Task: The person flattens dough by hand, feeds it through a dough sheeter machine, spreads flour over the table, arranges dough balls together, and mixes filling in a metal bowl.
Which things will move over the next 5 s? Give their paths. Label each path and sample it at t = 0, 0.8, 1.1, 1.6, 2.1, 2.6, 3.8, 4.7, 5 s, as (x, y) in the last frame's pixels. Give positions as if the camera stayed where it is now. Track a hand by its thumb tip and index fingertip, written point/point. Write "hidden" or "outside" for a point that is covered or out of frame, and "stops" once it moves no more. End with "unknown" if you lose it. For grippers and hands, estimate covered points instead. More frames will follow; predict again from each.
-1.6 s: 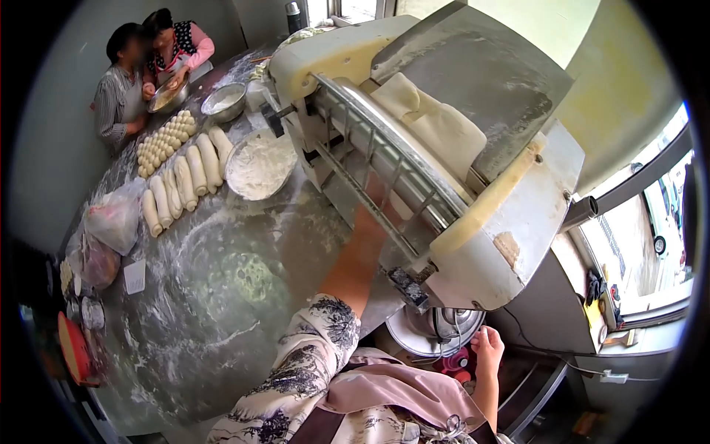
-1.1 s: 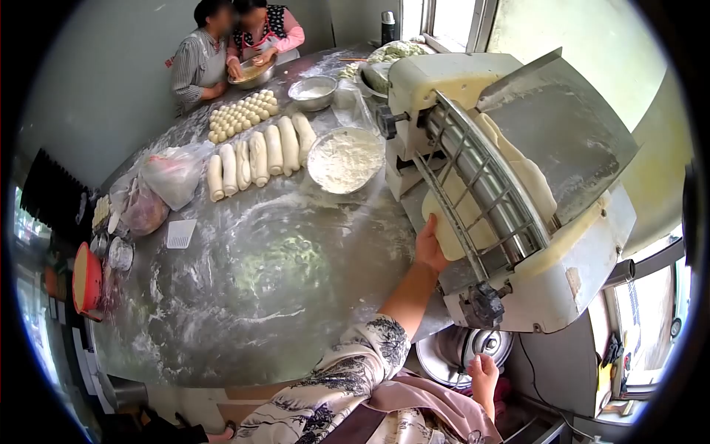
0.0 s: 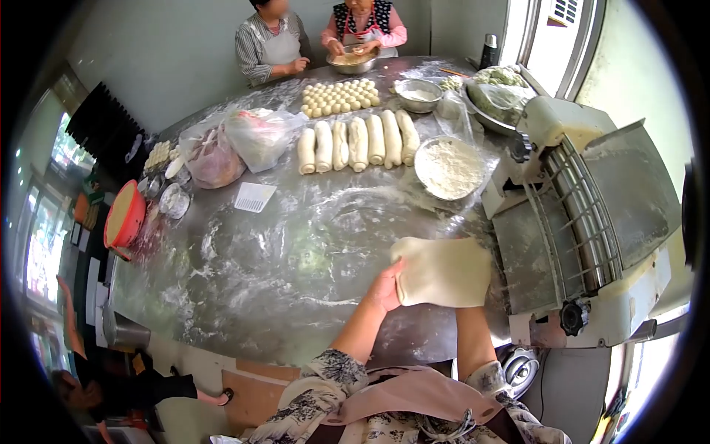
pale dough sheet / roll: (442, 272) (329, 300) (324, 301) (327, 303) (327, 304) (330, 303) (346, 300) (370, 296) (375, 296)
left hand: (402, 257)/(419, 256) (294, 306)/(285, 296) (287, 307)/(280, 299) (292, 294)/(279, 283) (288, 291)/(272, 277) (295, 295)/(284, 281) (335, 290)/(313, 275) (384, 291)/(361, 271) (385, 293)/(360, 277)
right hand: (453, 250)/(458, 237) (364, 303)/(372, 285) (367, 307)/(370, 293) (370, 305)/(373, 298) (370, 305)/(372, 298) (374, 304)/(375, 297) (380, 311)/(381, 305) (390, 301)/(390, 296) (414, 295)/(404, 296)

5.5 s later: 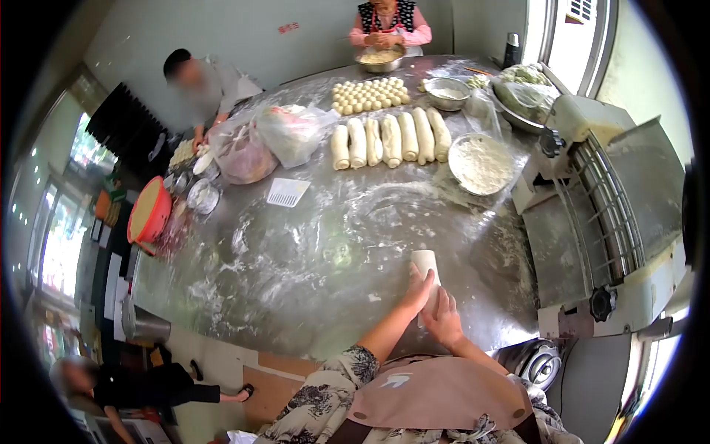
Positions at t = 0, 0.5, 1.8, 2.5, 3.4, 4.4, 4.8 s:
pale dough sheet / roll: (426, 284) (425, 285) (425, 285) (425, 284) (418, 291) (348, 268) (321, 234)
left hand: (431, 272)/(408, 264) (435, 271)/(409, 249) (441, 297)/(410, 276) (442, 298)/(410, 278) (423, 316)/(421, 302) (351, 238)/(357, 246) (321, 215)/(317, 215)
right hand: (423, 310)/(443, 288) (485, 329)/(486, 322) (612, 296)/(606, 290) (611, 298)/(606, 292) (414, 292)/(423, 292) (335, 281)/(360, 276) (351, 218)/(362, 213)

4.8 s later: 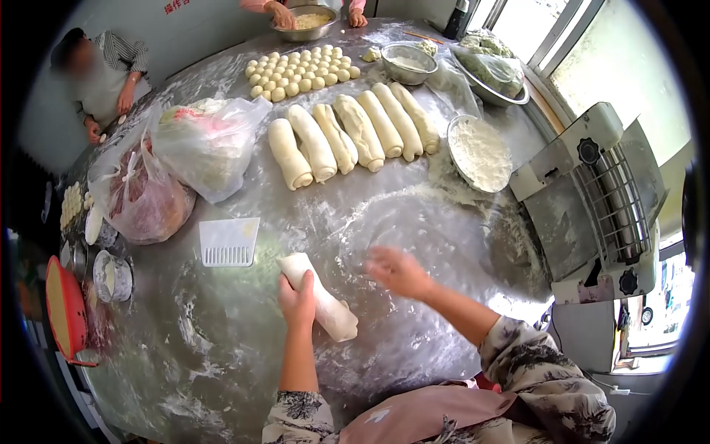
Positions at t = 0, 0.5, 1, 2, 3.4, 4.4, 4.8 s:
right hand: (367, 269)/(372, 254) (395, 107)/(401, 96) (405, 96)/(415, 88) (400, 104)/(401, 89) (339, 124)/(339, 116) (321, 126)/(325, 106) (275, 166)/(271, 150)

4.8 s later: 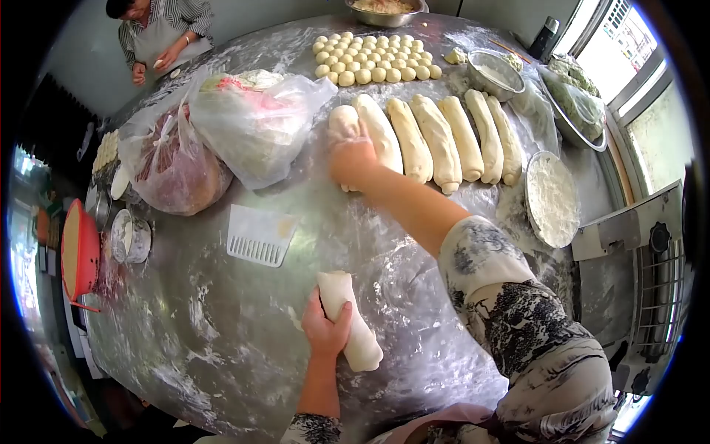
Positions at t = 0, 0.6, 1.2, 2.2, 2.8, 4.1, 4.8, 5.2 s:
pale dough sheet / roll: (348, 321) (331, 162) (329, 169) stops
left hand: (348, 305)/(325, 283) (347, 157)/(315, 140) (365, 220)/(325, 194) (343, 338)/(319, 320) (344, 337)/(319, 321) (399, 404)/(379, 392) (401, 401)/(381, 386) unknown
right hand: (329, 161)/(327, 142) (355, 155)/(350, 134) (548, 215)/(561, 210) (473, 132)/(472, 125) (492, 162)/(495, 163) (454, 194)/(483, 137) (453, 342)/(458, 315) (455, 348)/(460, 322)

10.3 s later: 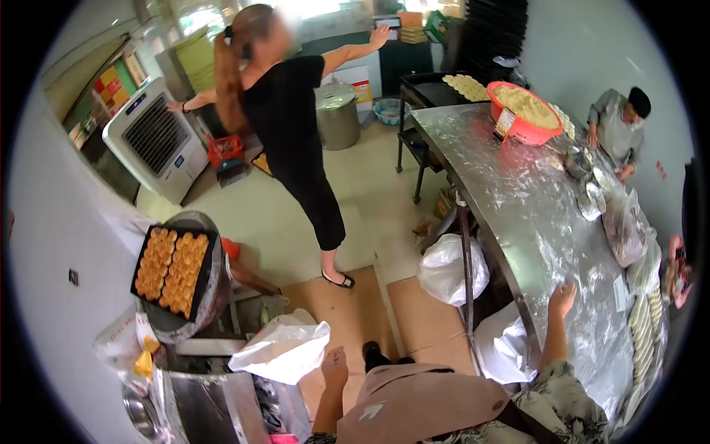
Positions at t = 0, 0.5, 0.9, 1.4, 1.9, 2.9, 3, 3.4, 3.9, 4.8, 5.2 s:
left hand: (342, 351)/(341, 348) (336, 289)/(334, 288) (375, 236)/(372, 239) (356, 157)/(355, 159) (341, 117)/(341, 121) (384, 58)/(383, 60) (397, 57)/(396, 59) (395, 75)/(393, 77) (466, 66)/(466, 68) (533, 84)/(533, 86) (575, 97)/(576, 99)
right hand: (561, 286)/(568, 279) (552, 280)/(556, 279) (536, 233)/(535, 235) (455, 128)/(456, 131) (427, 93)/(428, 96) (429, 63)/(431, 65) (440, 66)/(441, 67) (466, 70)/(468, 72) (496, 66)/(497, 66) (558, 87)/(558, 89) (581, 91)/(582, 92)

